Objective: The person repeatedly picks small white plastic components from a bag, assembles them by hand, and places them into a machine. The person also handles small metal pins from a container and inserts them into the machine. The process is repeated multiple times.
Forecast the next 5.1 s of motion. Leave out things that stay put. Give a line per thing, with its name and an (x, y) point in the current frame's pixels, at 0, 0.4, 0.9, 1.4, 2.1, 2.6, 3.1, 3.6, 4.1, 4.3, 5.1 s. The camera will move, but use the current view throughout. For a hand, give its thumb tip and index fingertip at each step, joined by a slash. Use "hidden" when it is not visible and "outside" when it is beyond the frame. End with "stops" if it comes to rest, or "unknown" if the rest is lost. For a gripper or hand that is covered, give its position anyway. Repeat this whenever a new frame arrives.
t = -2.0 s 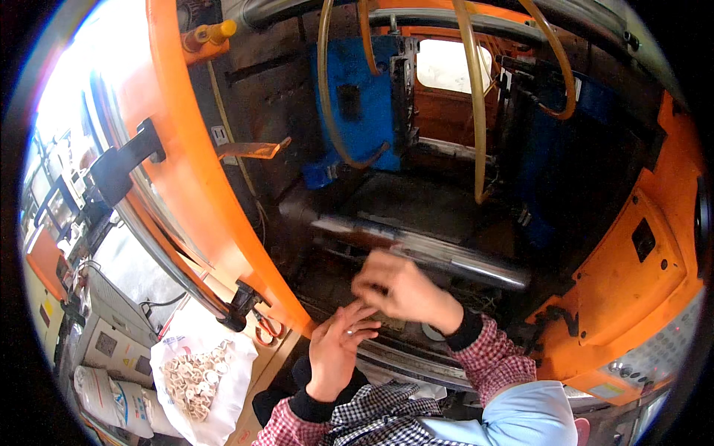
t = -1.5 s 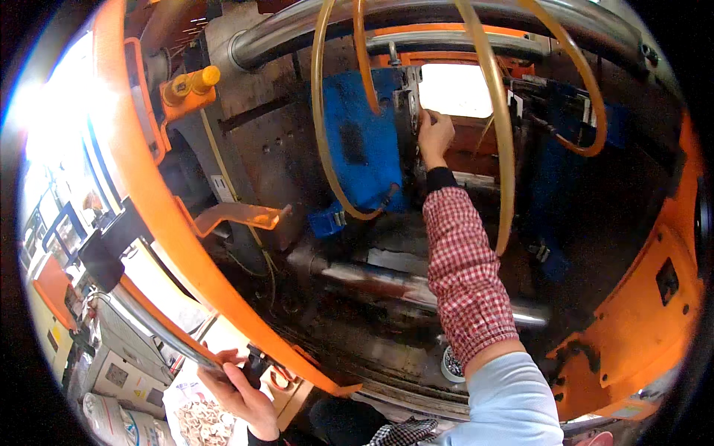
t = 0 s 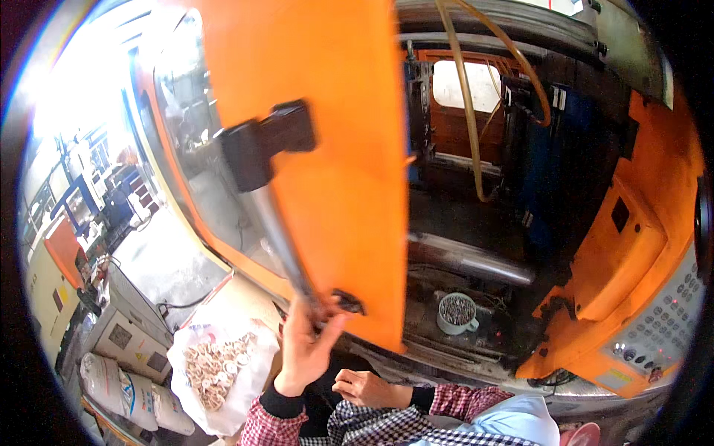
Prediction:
orange sliding machine door: (279, 167) (370, 247) (375, 276) (298, 267) stops
white plastic sprue with discs: (231, 359) (231, 359) (231, 359) (231, 359) (272, 410) (277, 440) (316, 444) (258, 441) (280, 411) (283, 402) (286, 422)
white plastic disc with stem: hidden hidden hidden hidden (291, 416) (308, 432) (283, 422) hidden hidden hidden hidden
white plastic disc with stem: hidden hidden (237, 364) (237, 364) (272, 417) (283, 440) (284, 437) (264, 433) (285, 425) (288, 422) (263, 423)
white plastic disc with stem: hidden hidden (217, 382) (217, 382) (231, 408) outside outside outside (250, 423) (251, 418) (286, 434)
left hand: (342, 317)/(331, 300) (531, 380)/(529, 358) (602, 390)/(602, 355) (308, 386)/(309, 377) (269, 419)/(272, 417) (281, 444)/(284, 443) outside/(279, 445) (260, 437)/(263, 437) (282, 425)/(283, 423) (283, 426)/(284, 425) (270, 440)/(255, 433)
right hand: (342, 394)/(341, 390) (364, 405)/(363, 401) (350, 394)/(353, 389) (253, 360)/(253, 355) (268, 407)/(263, 402) (310, 434)/(299, 430) (272, 413)/(288, 423) (255, 403)/(252, 402) (287, 418)/(283, 420) (292, 419)/(292, 419) (261, 418)/(268, 417)

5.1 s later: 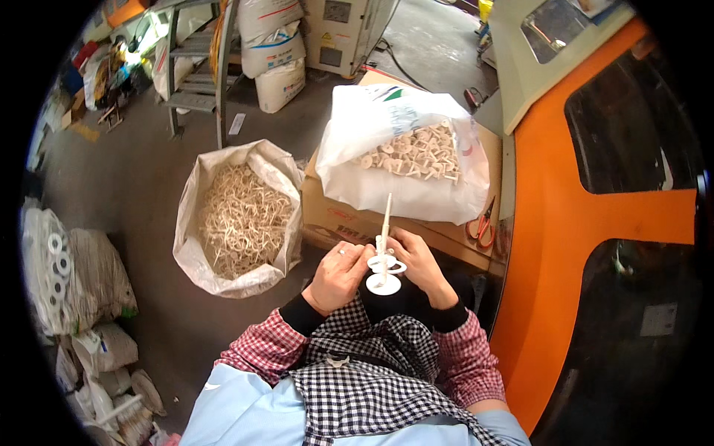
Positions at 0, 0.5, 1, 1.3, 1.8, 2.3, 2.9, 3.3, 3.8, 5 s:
white plastic sprue with discs: (383, 263) (363, 244) (384, 239) (387, 251) (353, 246) (350, 241) (341, 236) (358, 226) (362, 231) (357, 213)
white plastic disc with stem: (382, 245) (390, 225) hidden hidden hidden hidden hidden hidden hidden hidden
white plastic disc with stem: (383, 284) (352, 249) (393, 206) (405, 228) (388, 250) (385, 261) (375, 244) (386, 255) (386, 266) (384, 237)
left hand: (365, 266)/(372, 248) (356, 247)/(364, 243) (366, 251)/(371, 241) (361, 257)/(368, 246) (354, 251)/(367, 254) (353, 248)/(360, 254) (349, 246)/(356, 243) (373, 250)/(371, 238) (377, 255)/(373, 248) (359, 230)/(366, 229)
right hand: (386, 240)/(387, 246) (395, 217)/(386, 222) (406, 205)/(389, 191) (403, 238)/(403, 219) (383, 257)/(397, 233) (389, 266)/(392, 250) (387, 240)/(374, 249) (394, 258)/(386, 255) (378, 275)/(390, 250) (388, 250)/(393, 243)

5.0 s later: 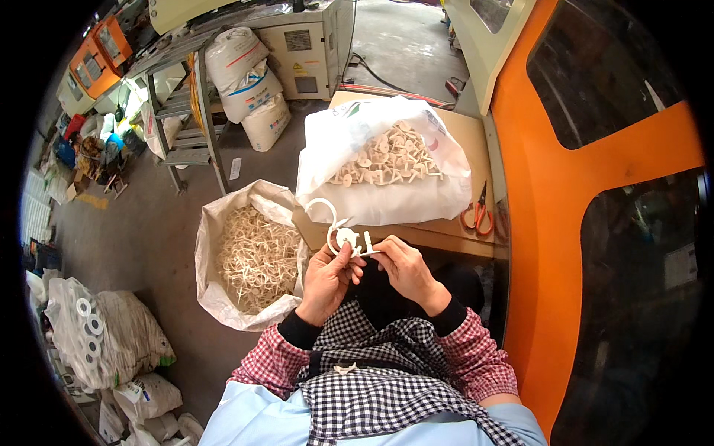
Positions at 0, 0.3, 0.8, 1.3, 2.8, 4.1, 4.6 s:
orange sliding machine door: (597, 240) (597, 240) (597, 240) (597, 240) (648, 295) hidden (673, 124)
white plastic sprue with discs: (337, 231) (340, 227) (361, 244) (364, 270) hidden hidden hidden
left hand: (343, 245)/(351, 243) (344, 240)/(348, 241) (359, 261)/(364, 264) (356, 284)/(359, 283) outside (600, 308)/(595, 305) (591, 226)/(588, 218)
right hand: (375, 259)/(378, 252) (405, 180)/(400, 201) (370, 258)/(366, 252) (369, 278)/(374, 276) (428, 314)/(428, 309) (584, 380)/(586, 382) (663, 331)/(663, 327)

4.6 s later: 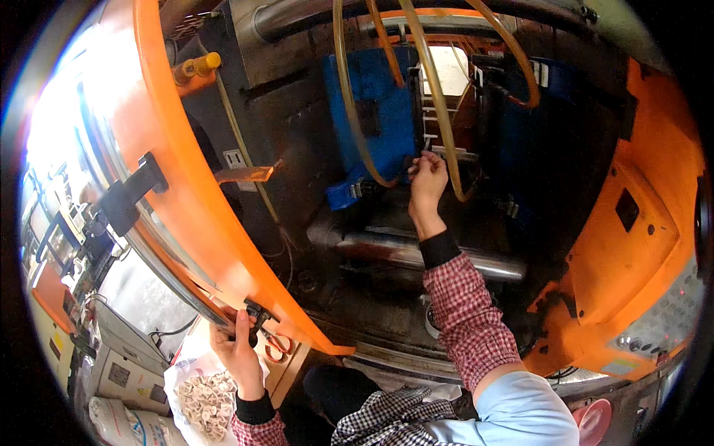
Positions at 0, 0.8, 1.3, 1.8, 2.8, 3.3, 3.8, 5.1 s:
orange sliding machine door: (167, 190) (225, 274) stops
white plastic sprue with discs: (428, 115) (428, 115) (417, 104) (287, 405) hidden hidden hidden hidden
left hand: (241, 311)/(237, 309) (240, 316)/(236, 316) (246, 311)/(242, 309) (226, 404)/(221, 396) (448, 325)/(454, 315) (446, 317)/(450, 309) (438, 304)/(444, 306) (389, 309)/(402, 308)
right hand: (424, 155)/(422, 155) (412, 109)/(406, 113) (435, 101)/(433, 106) (316, 375)/(313, 368) (472, 312)/(472, 307) (466, 316)/(467, 312) (455, 312)/(453, 303) (407, 145)/(410, 145)

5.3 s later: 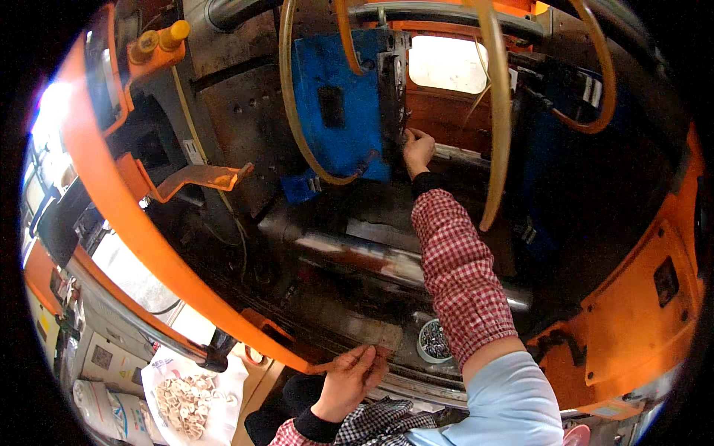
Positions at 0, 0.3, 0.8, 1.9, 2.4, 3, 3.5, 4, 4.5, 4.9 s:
left hand: (374, 351)/(382, 353) (354, 347)/(370, 354) (345, 382)/(364, 388) (427, 363)/(420, 363) (419, 362)/(415, 360) (405, 350)/(401, 348) (372, 345)/(384, 338) (356, 373)/(364, 376) (358, 368)/(370, 375) (358, 370)/(370, 374)
right hand: (407, 130)/(410, 131) (403, 126)/(405, 131) (410, 124)/(415, 129) (396, 124)/(397, 124) (408, 137)/(409, 128) (428, 339)/(428, 329) (413, 289)/(407, 291) (405, 123)/(408, 125) (401, 109)/(406, 113) (403, 106)/(405, 114)

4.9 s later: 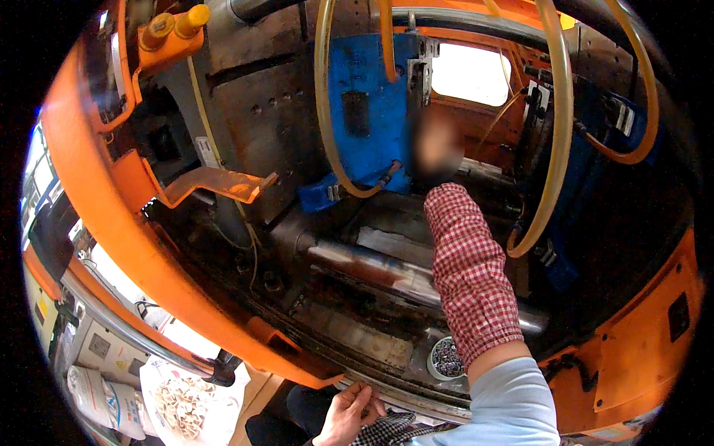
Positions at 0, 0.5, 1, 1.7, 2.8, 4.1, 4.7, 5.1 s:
left hand: (366, 387)/(378, 392) (367, 385)/(379, 387) (364, 389)/(377, 390) (353, 320)/(374, 337) (372, 372)/(386, 366) (348, 342)/(365, 353) (363, 356)/(384, 356) (369, 389)/(379, 397)
right hand: (427, 116)/(428, 124) (432, 115)/(433, 124) (432, 129)/(432, 122) (373, 343)/(373, 330) (428, 97)/(431, 96) (365, 353)/(364, 340) (443, 114)/(446, 112) (430, 71)/(433, 74)

